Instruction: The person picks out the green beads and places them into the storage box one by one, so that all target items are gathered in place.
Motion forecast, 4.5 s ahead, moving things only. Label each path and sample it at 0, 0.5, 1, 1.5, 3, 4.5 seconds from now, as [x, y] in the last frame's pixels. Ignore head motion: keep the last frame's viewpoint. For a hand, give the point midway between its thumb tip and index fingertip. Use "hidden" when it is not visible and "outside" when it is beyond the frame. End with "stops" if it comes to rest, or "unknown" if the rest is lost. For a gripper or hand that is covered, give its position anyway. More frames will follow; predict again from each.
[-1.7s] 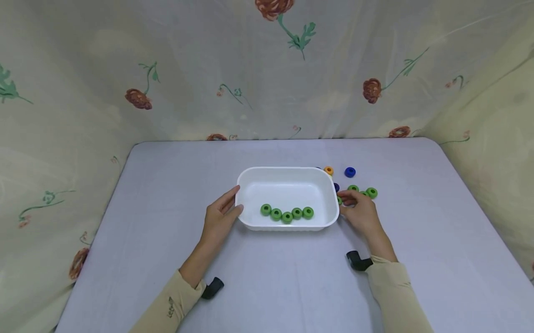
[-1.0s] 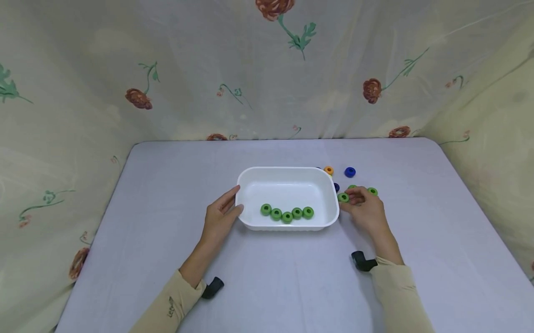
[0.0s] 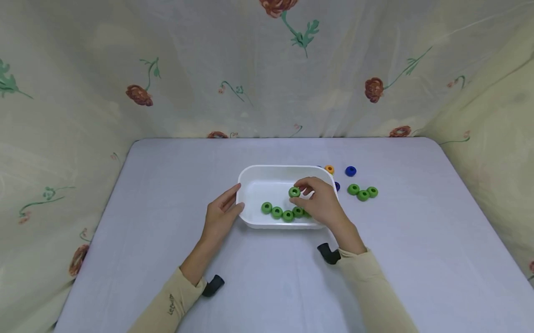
green bead: [295, 192] [282, 199] [280, 202] stops
right hand: [297, 192] [285, 198] [286, 199] [294, 189] [374, 191] [375, 189]

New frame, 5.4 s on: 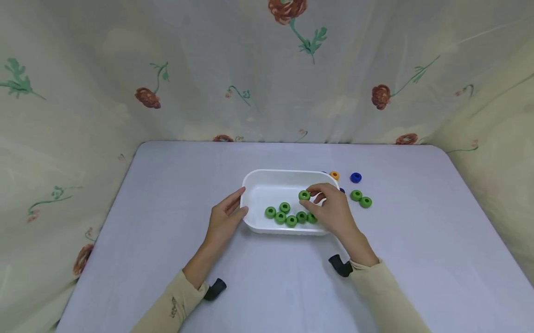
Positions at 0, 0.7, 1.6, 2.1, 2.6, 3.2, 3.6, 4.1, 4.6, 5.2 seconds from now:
green bead: [305, 196] [295, 207] [292, 209] stops
green bead: [365, 202] [365, 202] [365, 202] [365, 202] [365, 202] [365, 201] [366, 201] [366, 201] [367, 201] [350, 190]
right hand: [308, 195] [298, 205] [294, 205] [308, 195] [365, 186] [369, 198] [366, 200] [365, 200] [366, 199] [350, 188]

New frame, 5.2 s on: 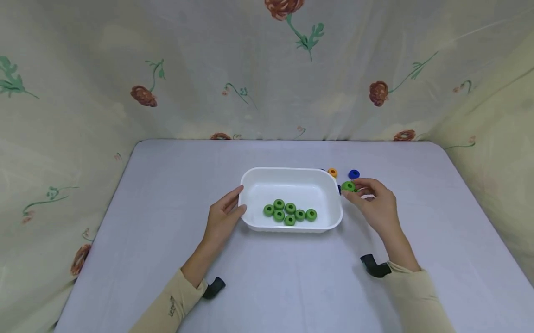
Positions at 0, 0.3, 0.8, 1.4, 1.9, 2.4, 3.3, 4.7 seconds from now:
green bead: [348, 187] [322, 191] [303, 201] [300, 204] stops
green bead: [354, 192] [354, 192] [354, 192] [354, 192] [354, 192] [354, 192] [354, 192] [333, 182]
right hand: [349, 186] [324, 190] [307, 200] [304, 199] [306, 196] [338, 183] [355, 189] [334, 180]

